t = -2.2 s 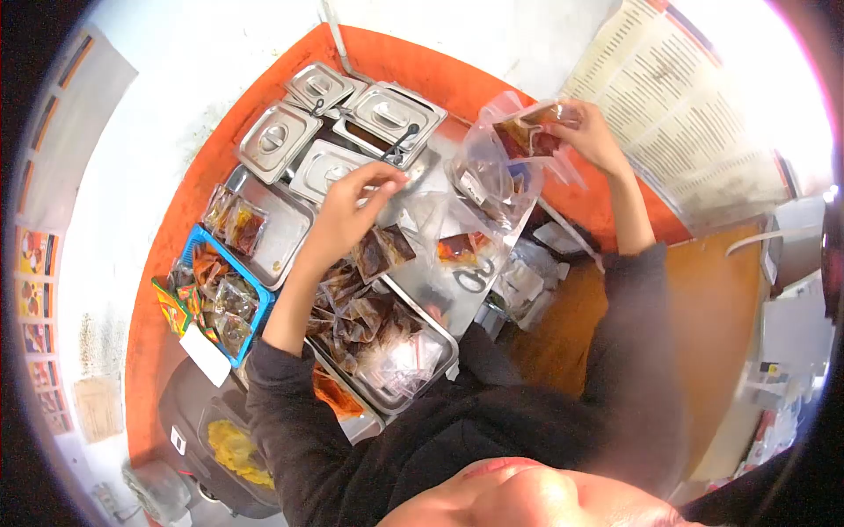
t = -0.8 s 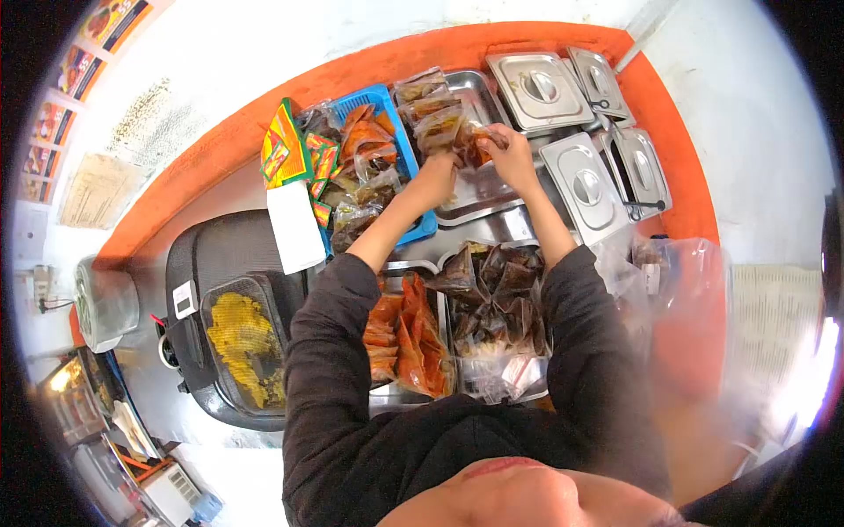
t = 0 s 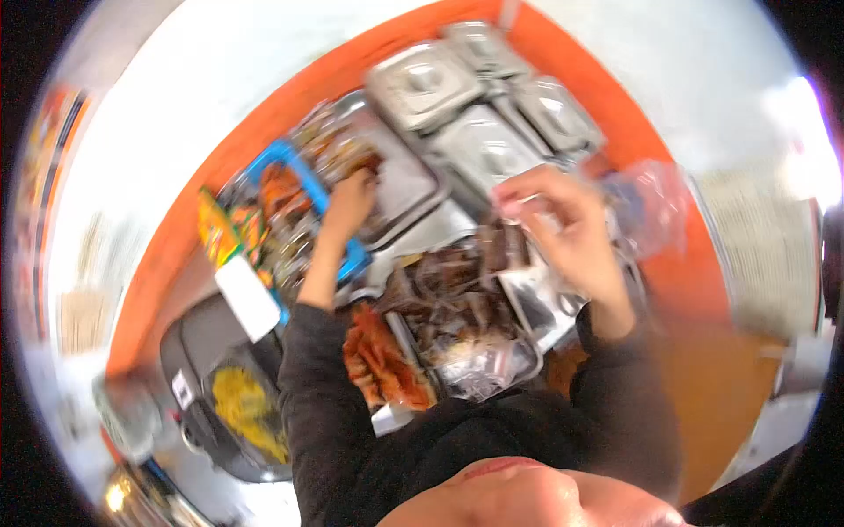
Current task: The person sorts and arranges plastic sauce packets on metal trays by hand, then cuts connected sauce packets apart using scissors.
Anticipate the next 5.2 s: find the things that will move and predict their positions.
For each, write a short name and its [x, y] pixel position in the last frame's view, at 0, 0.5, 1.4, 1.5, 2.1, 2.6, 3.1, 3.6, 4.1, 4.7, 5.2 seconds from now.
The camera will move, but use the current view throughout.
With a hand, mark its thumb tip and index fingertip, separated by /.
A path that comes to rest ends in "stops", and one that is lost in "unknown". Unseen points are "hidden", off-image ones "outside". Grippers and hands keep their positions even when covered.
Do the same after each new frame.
bunch of amber sauce packets: hidden [617, 208] [681, 204] [696, 201] [508, 227] [455, 264] [438, 256] [427, 224] [428, 241] [427, 256] [414, 243]
left hand: [371, 182]/[371, 180] [385, 183]/[381, 178] [609, 201]/[616, 176] [631, 192]/[635, 165] [494, 225]/[479, 196] [425, 250]/[434, 241] [420, 246]/[419, 234] [395, 231]/[403, 234] [374, 236]/[381, 234] [391, 244]/[406, 229] [376, 243]/[395, 224]
right hand: [511, 207]/[503, 191] [630, 201]/[629, 191] [690, 217]/[691, 204] [706, 213]/[708, 201] [612, 217]/[597, 226] [453, 263]/[464, 257] [440, 254]/[443, 244] [435, 240]/[441, 230] [458, 250]/[458, 239] [438, 245]/[452, 233] [431, 243]/[442, 229]

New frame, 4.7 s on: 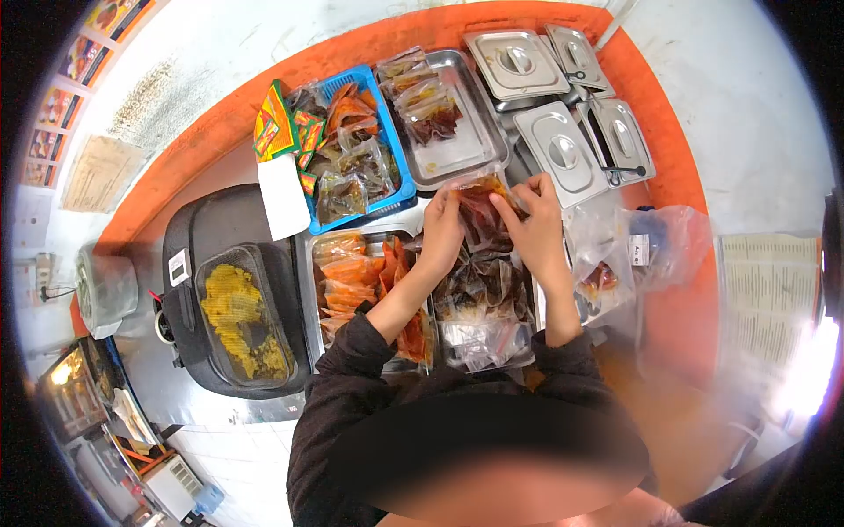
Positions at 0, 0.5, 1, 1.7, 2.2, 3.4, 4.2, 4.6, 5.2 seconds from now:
bunch of amber sauce packets: [481, 208] [474, 192] [465, 135] [432, 130] [425, 127] [428, 136] stops
bunch of red-orange sauce packets: hidden hidden hidden hidden hidden [649, 273] [655, 264] [715, 254] [609, 277]
left hand: [453, 185]/[469, 179] [442, 178]/[464, 169] [417, 124]/[421, 119] [444, 154]/[444, 153] [438, 149]/[438, 145] [609, 300]/[618, 280] [637, 229]/[635, 222] [633, 220]/[636, 213] [583, 249]/[591, 246]
right hand: [500, 198]/[514, 193] [492, 196]/[506, 187] [475, 145]/[478, 129] [435, 103]/[453, 84] [441, 106]/[461, 92] [696, 254]/[691, 246] [653, 266]/[654, 260] [713, 272]/[716, 267] [627, 276]/[637, 242]

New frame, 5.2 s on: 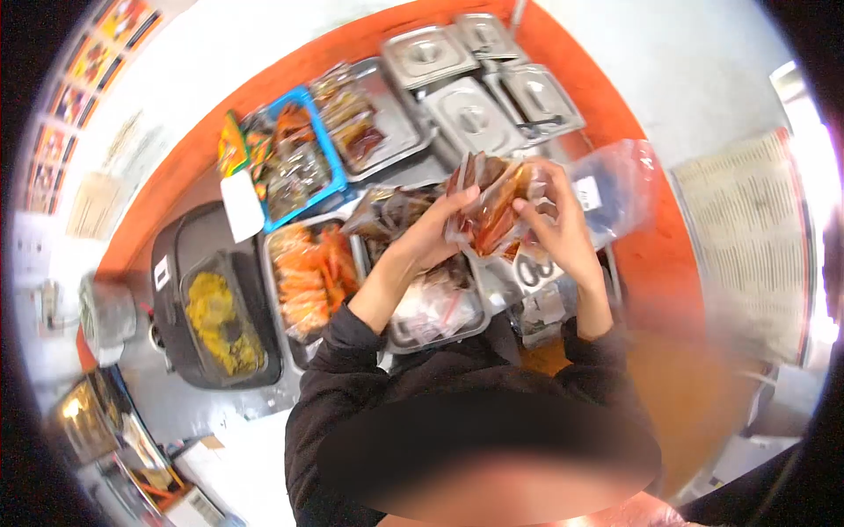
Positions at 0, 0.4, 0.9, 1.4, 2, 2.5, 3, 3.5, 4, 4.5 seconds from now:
bunch of red-orange sauce packets: [493, 204] [369, 261] [315, 228] [320, 205] [298, 218] [298, 211] [302, 198] [320, 213] [299, 212] [328, 220]
left hand: [465, 186]/[491, 190] [356, 244]/[385, 234] [301, 228]/[314, 223] [322, 206]/[330, 200] [291, 214]/[306, 206] [293, 208]/[306, 199] [311, 198]/[314, 187] [303, 210]/[328, 203] [292, 213]/[301, 204] [323, 219]/[325, 208]
right hand: [520, 203]/[523, 167] [391, 242]/[381, 228] [358, 140]/[348, 122] [341, 186]/[341, 175] [367, 134]/[362, 119] [350, 144]/[340, 131] [330, 161]/[331, 151] [335, 140]/[337, 141] [321, 157]/[321, 139] [350, 126]/[353, 124]

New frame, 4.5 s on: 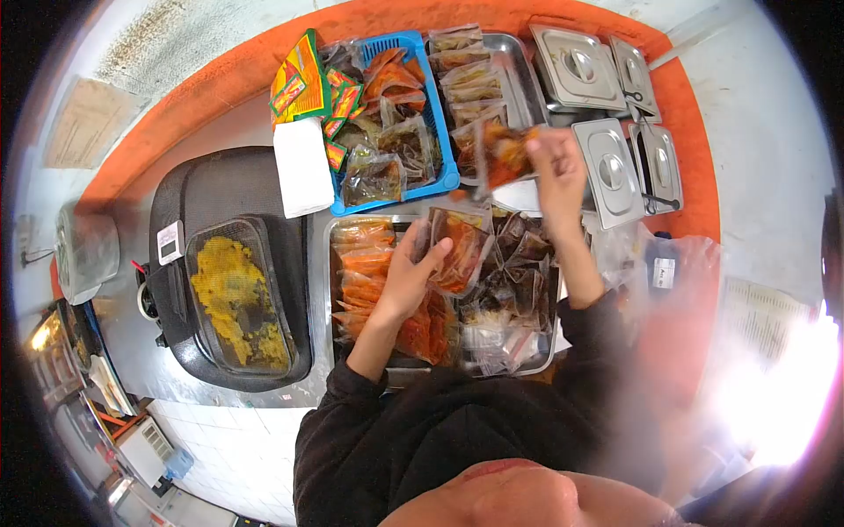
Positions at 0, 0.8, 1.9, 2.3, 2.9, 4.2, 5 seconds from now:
bunch of red-orange sauce packets: [455, 246] [420, 226] [425, 218] [427, 208] [487, 145] [486, 140] [490, 131]
left hand: [446, 241]/[439, 218] [410, 219]/[404, 191] [402, 210]/[405, 186] [404, 206]/[406, 182] [439, 133]/[446, 121] [494, 175]/[490, 162] [376, 187]/[362, 152]
right hand: [529, 144]/[531, 142] [495, 165]/[514, 141] [490, 161]/[522, 132] [482, 159]/[498, 138] [511, 155]/[506, 123] [520, 106]/[532, 93] [384, 206]/[376, 139]

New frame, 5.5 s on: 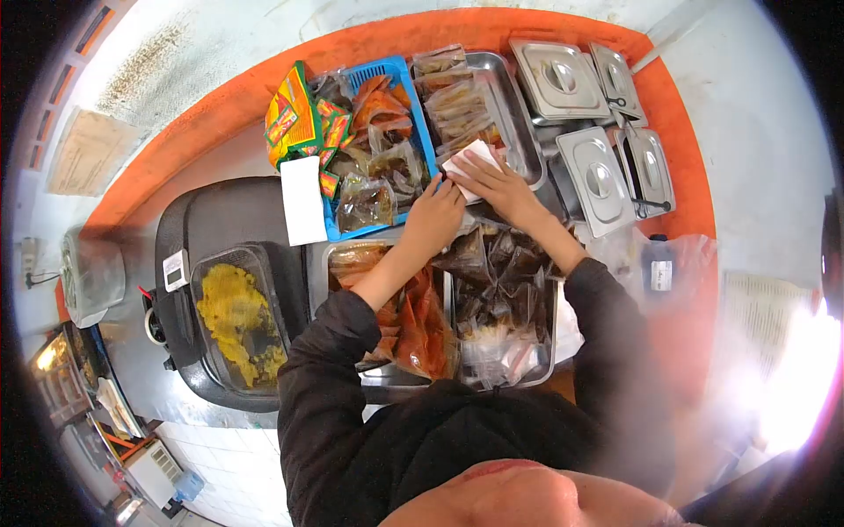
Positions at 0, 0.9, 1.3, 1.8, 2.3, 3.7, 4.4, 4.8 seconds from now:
clear plastic bag: [615, 261] [615, 261] [615, 261] [615, 261] [615, 261] [613, 269] [622, 284] [624, 298]
white paper tissue: [470, 165] [491, 131] [496, 78] [465, 62] [504, 170] hidden hidden hidden
left hand: [454, 211]/[455, 196] [478, 186]/[481, 136] [491, 185]/[506, 154] [504, 183]/[517, 155] [462, 184]/[500, 145] [536, 256]/[566, 215] [633, 272]/[633, 258] [653, 295]/[651, 288]
right hand: [485, 189]/[457, 166] [495, 143]/[491, 116] [503, 86]/[497, 59] [479, 82]/[453, 58] [510, 196]/[485, 186] [625, 310]/[634, 301] [611, 310]/[641, 292] [617, 317]/[641, 300]

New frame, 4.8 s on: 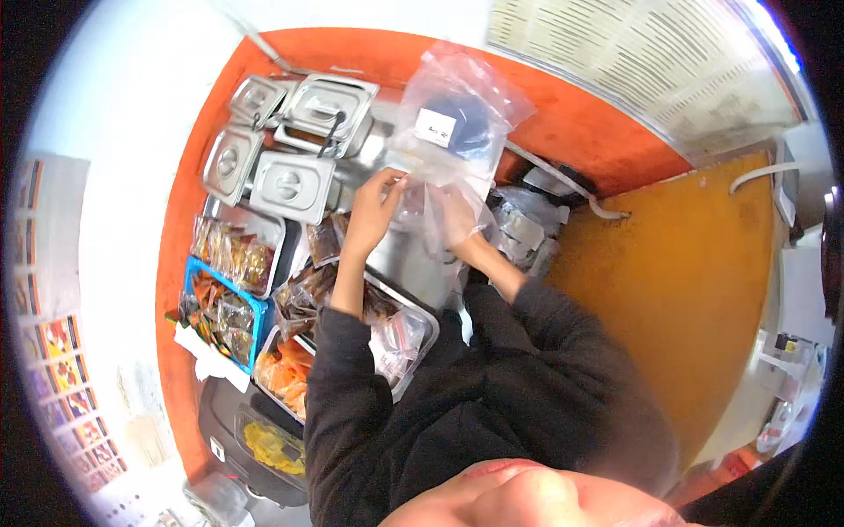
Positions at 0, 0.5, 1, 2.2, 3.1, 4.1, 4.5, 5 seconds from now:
small bunch of orange sauce packets: [442, 204] [571, 223] [653, 264] [553, 312] [549, 318] [442, 259] [308, 328] [293, 272]
clear plastic bag with white label: [456, 112] [456, 112] [465, 116] [523, 222] hidden hidden hidden hidden
clear plastic bag: [435, 195] [420, 189] [407, 209] [507, 236] hidden hidden hidden hidden
left hand: [404, 184]/[404, 178] [403, 140]/[395, 104] [412, 133]/[402, 117] [532, 239]/[522, 224] [481, 215]/[475, 210] [364, 248]/[384, 216] [276, 346]/[278, 332] [232, 281]/[226, 279]
right hand: [433, 222]/[430, 187] [562, 227]/[568, 202] [644, 267]/[656, 257] [550, 313]/[554, 309] [545, 327]/[545, 318] [443, 254]/[437, 234] [307, 318]/[303, 321] [272, 263]/[275, 266]

